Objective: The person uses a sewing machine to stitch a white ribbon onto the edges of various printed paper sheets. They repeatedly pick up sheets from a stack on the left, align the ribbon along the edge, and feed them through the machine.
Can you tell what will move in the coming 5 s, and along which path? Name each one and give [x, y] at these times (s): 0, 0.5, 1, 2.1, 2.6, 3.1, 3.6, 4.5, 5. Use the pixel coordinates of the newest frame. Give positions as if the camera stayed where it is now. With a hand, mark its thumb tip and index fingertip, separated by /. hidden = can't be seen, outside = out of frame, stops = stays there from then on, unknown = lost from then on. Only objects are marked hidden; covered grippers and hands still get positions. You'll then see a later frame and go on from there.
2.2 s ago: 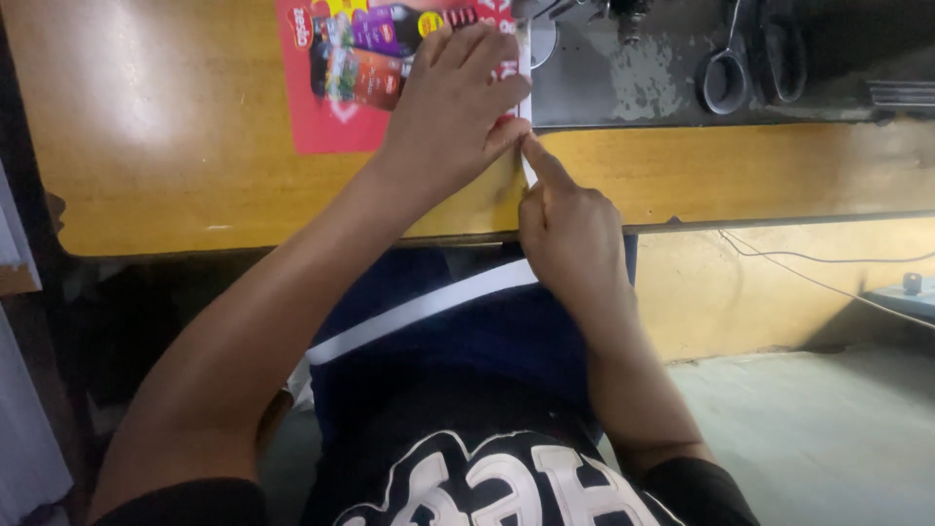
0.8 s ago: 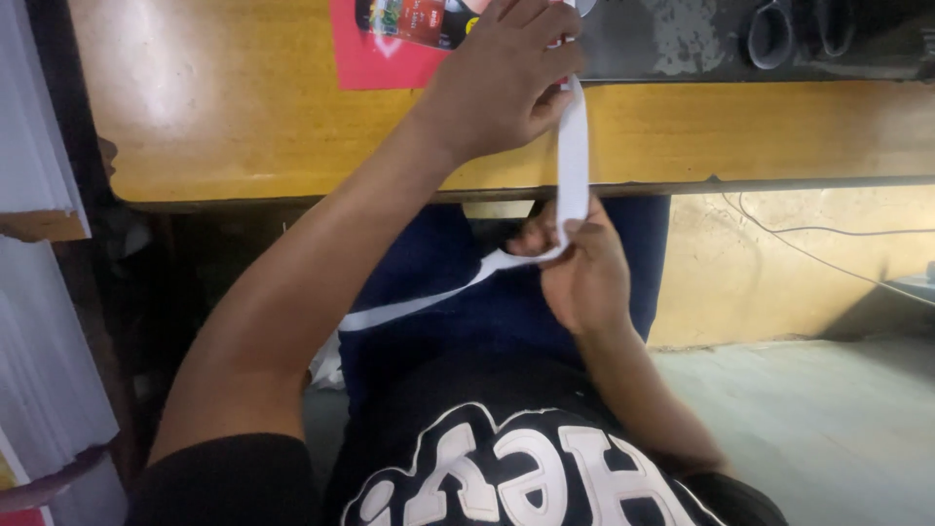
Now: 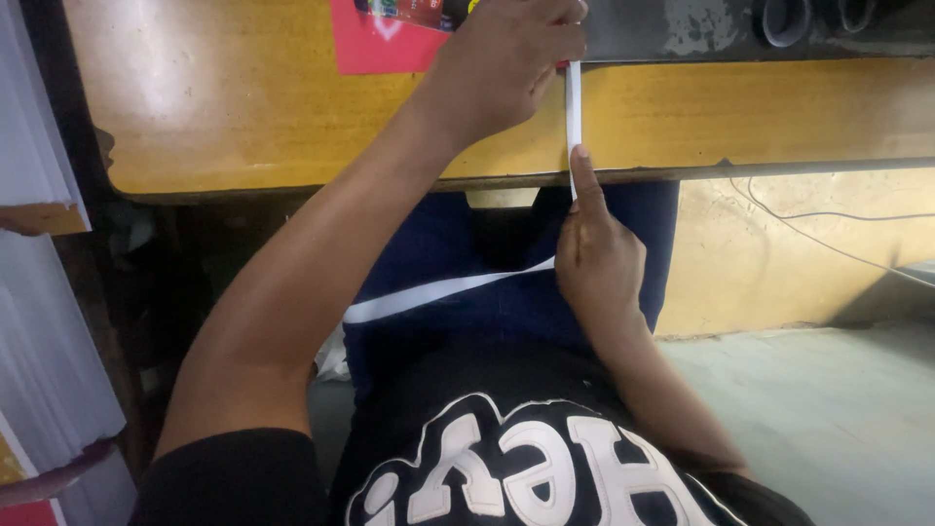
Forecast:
white ribbon: [574, 161] [576, 175] [578, 146] [588, 173] [576, 163] [579, 143] [577, 113] [542, 211] [577, 187]
red Zesta sauce sheet: [446, 12] [455, 10] outside outside outside outside hidden hidden hidden
left hand: [554, 57]/[558, 67] [585, 131]/[579, 83] [582, 156]/[577, 110] [592, 80]/[576, 52] [593, 104]/[582, 68] [590, 153]/[581, 106] [571, 103]/[576, 77] [550, 35]/[572, 20] [526, 263]/[517, 260]
right hand: [584, 214]/[582, 153] [579, 216]/[581, 171] [586, 229]/[581, 181] [594, 187]/[584, 136] [582, 241]/[581, 186] [589, 230]/[585, 181] [591, 174]/[582, 128] [587, 78]/[576, 40] [605, 81]/[581, 18]

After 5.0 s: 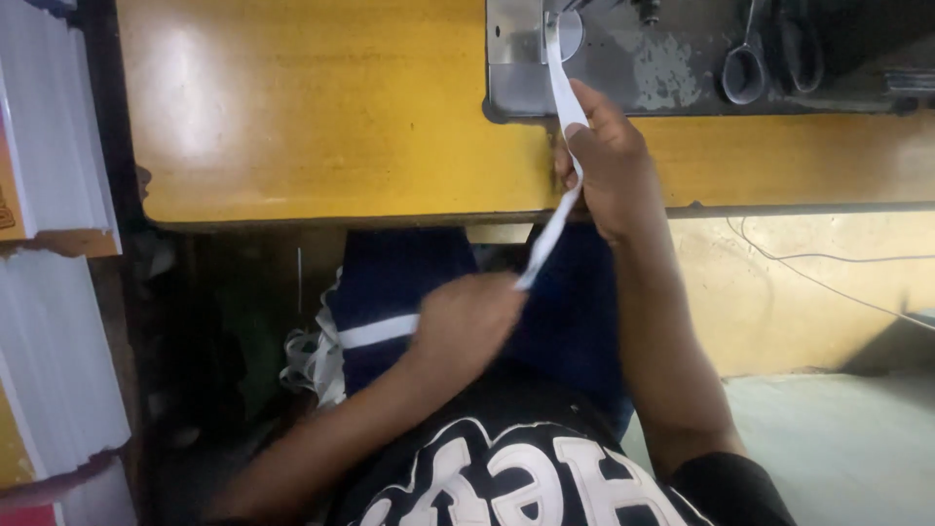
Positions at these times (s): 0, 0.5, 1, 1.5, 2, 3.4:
white ribbon: [555, 226] [558, 256] [557, 184] [558, 189] [556, 191] [556, 199]
left hand: [510, 295]/[503, 292] [343, 411]/[335, 403] [555, 160]/[547, 113] [570, 164]/[562, 96] [570, 205]/[561, 155] [563, 145]/[556, 113]
right hand: [574, 136]/[555, 85] [569, 188]/[561, 128] [563, 251]/[564, 204] [558, 255]/[560, 213] [560, 275]/[560, 236] [565, 208]/[560, 166]

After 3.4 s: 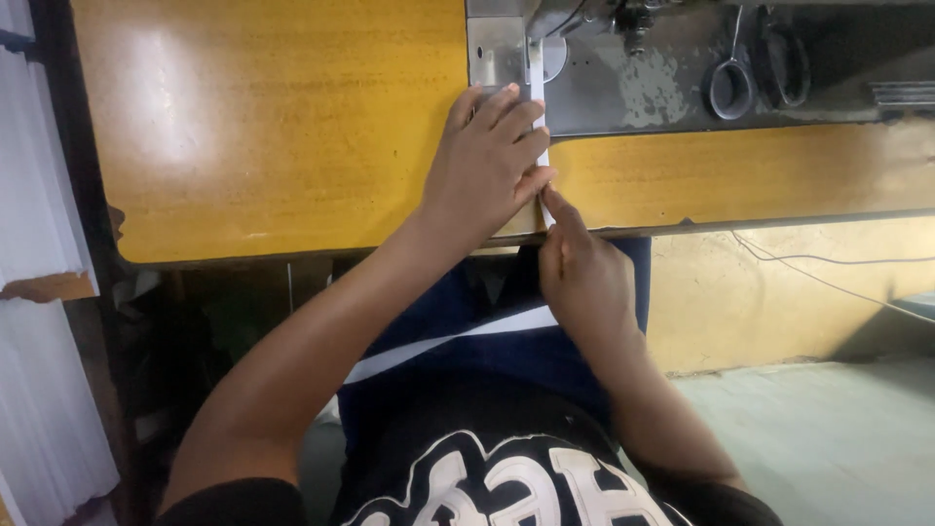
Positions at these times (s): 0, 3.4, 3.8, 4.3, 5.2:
white ribbon: [546, 213] [531, 220] [526, 166] [560, 215] [546, 200]
left hand: [552, 171]/[544, 138] outside outside [551, 306]/[541, 304] [554, 162]/[556, 124]
right hand: [556, 236]/[550, 193] [741, 61]/[765, 79] [706, 204]/[730, 172] [572, 278]/[581, 224] [546, 264]/[552, 221]

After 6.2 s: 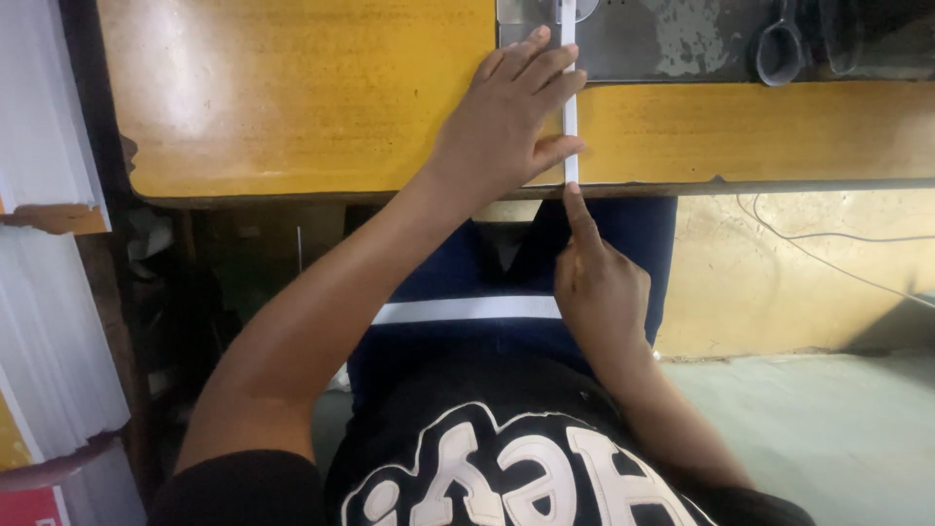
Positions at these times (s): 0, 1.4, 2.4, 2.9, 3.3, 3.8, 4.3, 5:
white ribbon: [571, 171] [565, 144] [615, 152] [597, 153] [582, 154] [563, 155] [560, 177] [559, 160]
red and white Kenylon sachet sheet: hidden hidden hidden outside outside [432, 90] [476, 139] [463, 111]
left hand: [584, 144]/[585, 72] [580, 116]/[570, 63] unknown
right hand: [578, 246]/[572, 189] [579, 195]/[574, 143] [573, 220]/[583, 179] unknown

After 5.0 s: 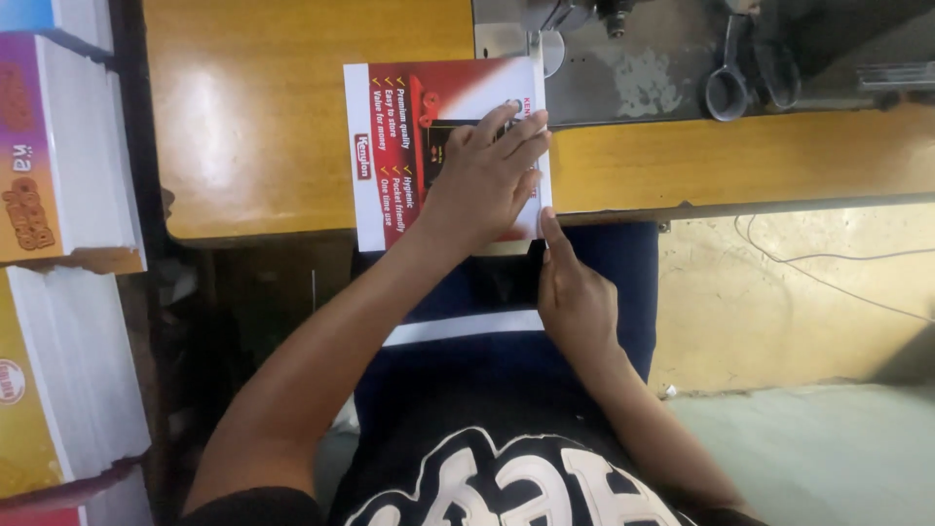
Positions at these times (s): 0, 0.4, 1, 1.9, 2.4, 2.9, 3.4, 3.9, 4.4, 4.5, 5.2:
white ribbon: [546, 197] [547, 206] [544, 175] [537, 136] [545, 137] [545, 181] [545, 186] [546, 174] stops
red and white Kenylon sachet sheet: [446, 155] [445, 148] [440, 75] outside outside outside [429, 13] outside stops
left hand: [538, 175]/[550, 141] [562, 192]/[546, 147] [534, 170]/[540, 153] [521, 99]/[530, 92] [530, 104]/[539, 84] [552, 123]/[536, 116] [545, 139]/[547, 117] [552, 181]/[545, 142] [547, 162]/[543, 127] [546, 158]/[543, 123] [520, 149]/[519, 111]
right hand: [551, 260]/[546, 215] [548, 265]/[545, 218] [550, 232]/[547, 188] [542, 144]/[538, 111] [553, 153]/[547, 119] [553, 255]/[550, 205] [560, 257]/[547, 206] [558, 260]/[548, 209] [554, 243]/[546, 192] [552, 237]/[546, 189] [549, 249]/[548, 205]

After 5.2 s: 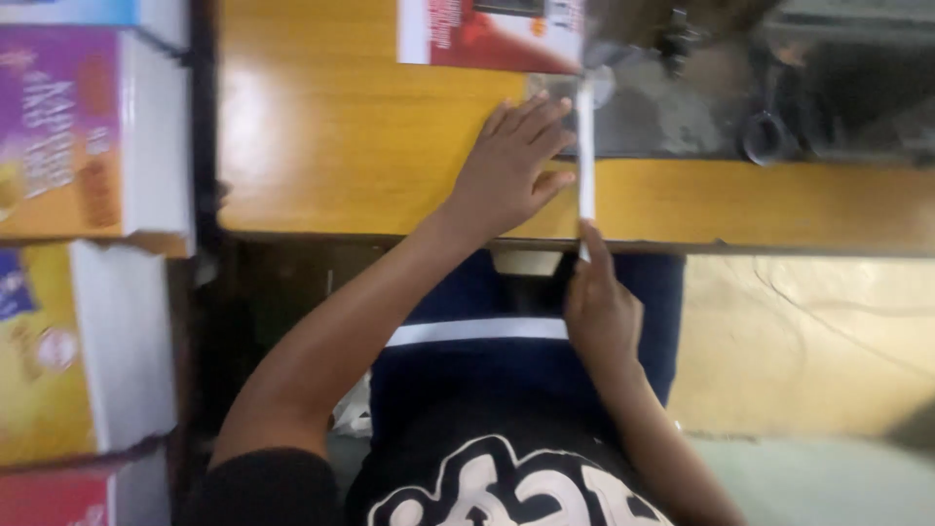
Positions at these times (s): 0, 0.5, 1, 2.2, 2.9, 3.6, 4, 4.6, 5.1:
white ribbon: [587, 202] [583, 207] [580, 210] [598, 260] [590, 220] [585, 231] [585, 218] [583, 221] [584, 182]
blue and yellow Zesta jars sheet: [73, 10] outside outside [503, 211] [502, 185] [503, 179] [502, 154] [502, 102] [504, 61]
left hand: [564, 172]/[566, 136] outside outside [606, 285]/[583, 267] [578, 204]/[596, 171] [599, 219]/[593, 175] [594, 199]/[589, 152] [579, 205]/[583, 185] [570, 162]/[583, 155]
right hand: [584, 271]/[587, 228] [577, 279]/[584, 233] [577, 274]/[580, 228] [616, 273]/[600, 232] [588, 282]/[593, 234] [588, 294]/[588, 243] [588, 281]/[589, 232] [583, 241]/[582, 199] [592, 194]/[587, 160]

